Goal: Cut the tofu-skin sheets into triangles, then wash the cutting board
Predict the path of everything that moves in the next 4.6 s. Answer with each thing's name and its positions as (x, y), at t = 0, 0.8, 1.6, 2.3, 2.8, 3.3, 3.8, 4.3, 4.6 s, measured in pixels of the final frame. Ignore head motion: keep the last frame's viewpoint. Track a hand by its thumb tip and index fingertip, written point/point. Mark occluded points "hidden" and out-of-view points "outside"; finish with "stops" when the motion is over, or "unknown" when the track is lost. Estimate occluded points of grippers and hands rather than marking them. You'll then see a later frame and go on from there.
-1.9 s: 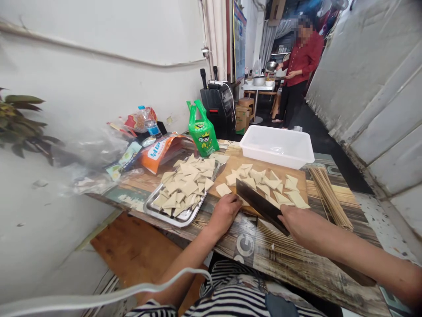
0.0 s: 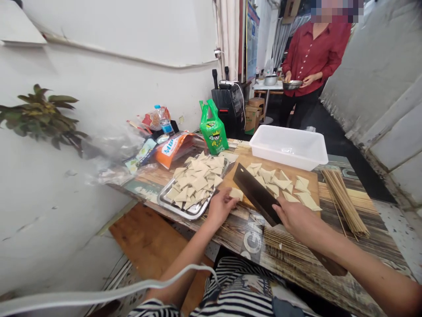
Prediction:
cleaver with dark blade: (260, 195) (255, 195) (264, 184) (301, 190) (285, 198) (252, 183) (259, 193) (258, 197) (257, 196)
square tofu-skin piece: hidden hidden hidden hidden (230, 168) (228, 197) (238, 195) stops
left hand: (237, 198)/(234, 190) (231, 196)/(234, 195) (235, 196)/(236, 188) (243, 182)/(238, 178) (231, 168)/(232, 171) (227, 191)/(226, 187) (237, 201)/(237, 195) (238, 200)/(238, 199) (238, 200)/(238, 199)
right hand: (275, 205)/(276, 210) (270, 201)/(275, 204) (281, 199)/(282, 204) (316, 208)/(324, 225) (296, 210)/(298, 221) (265, 186)/(267, 192) (274, 200)/(277, 208) stops

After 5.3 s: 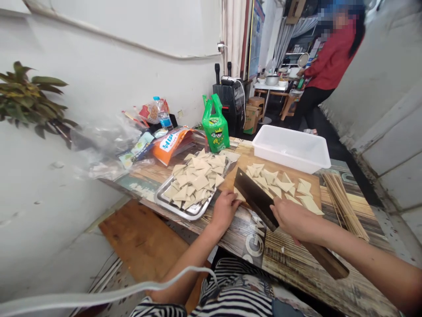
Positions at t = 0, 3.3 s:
cleaver with dark blade: (258, 201) (393, 229)
left hand: (239, 202)/(240, 202) (248, 214)/(240, 225)
right hand: (272, 206)/(274, 215) (399, 261)/(407, 249)

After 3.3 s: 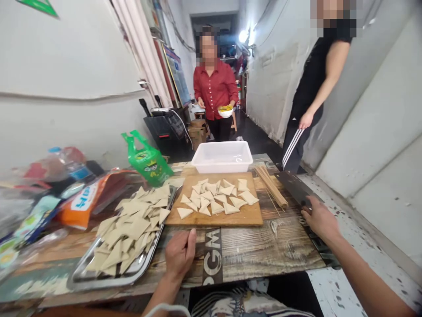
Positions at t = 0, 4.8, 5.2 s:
cleaver with dark blade: (296, 189) (266, 161) (265, 170)
left hand: (193, 234)/(191, 251) (231, 225)/(230, 228) (232, 229)/(231, 231)
right hand: (305, 209)/(306, 199) (282, 158)/(280, 164) (274, 169)/(276, 169)

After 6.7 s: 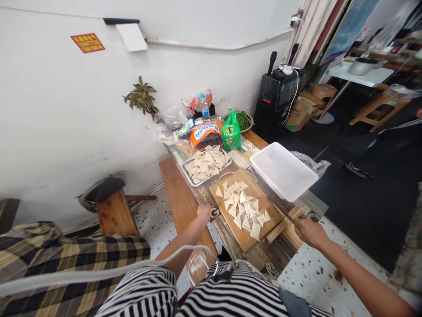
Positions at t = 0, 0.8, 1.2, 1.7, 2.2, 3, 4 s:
cleaver with dark blade: (285, 214) (264, 209) (262, 209) (264, 204) (249, 217) (244, 210) (223, 205)
wooden cutting board: (246, 208) (237, 216) (232, 222) (238, 219) (243, 202) stops
batch of tofu-skin triangles: (244, 208) (237, 220) (232, 229) (242, 229) (266, 217) (272, 210) (313, 220)
right hand: (297, 225)/(298, 230) (277, 222)/(280, 225) (272, 225)/(275, 221) (272, 220)/(276, 218) (270, 242)/(265, 232) (262, 232)/(263, 229) (247, 229)/(243, 225)

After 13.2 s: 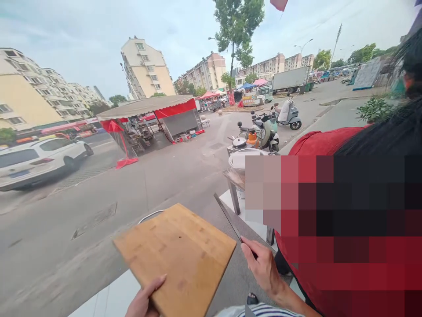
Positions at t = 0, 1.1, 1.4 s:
cleaver with dark blade: (229, 219) (258, 179) (308, 205)
wooden cutting board: (177, 258) (239, 177) (268, 192)
left hand: (167, 276)/(165, 266) (230, 182)/(235, 181) (258, 186)/(262, 187)
right hand: (244, 245)/(238, 238) (252, 200)/(259, 197) (298, 225)/(309, 228)

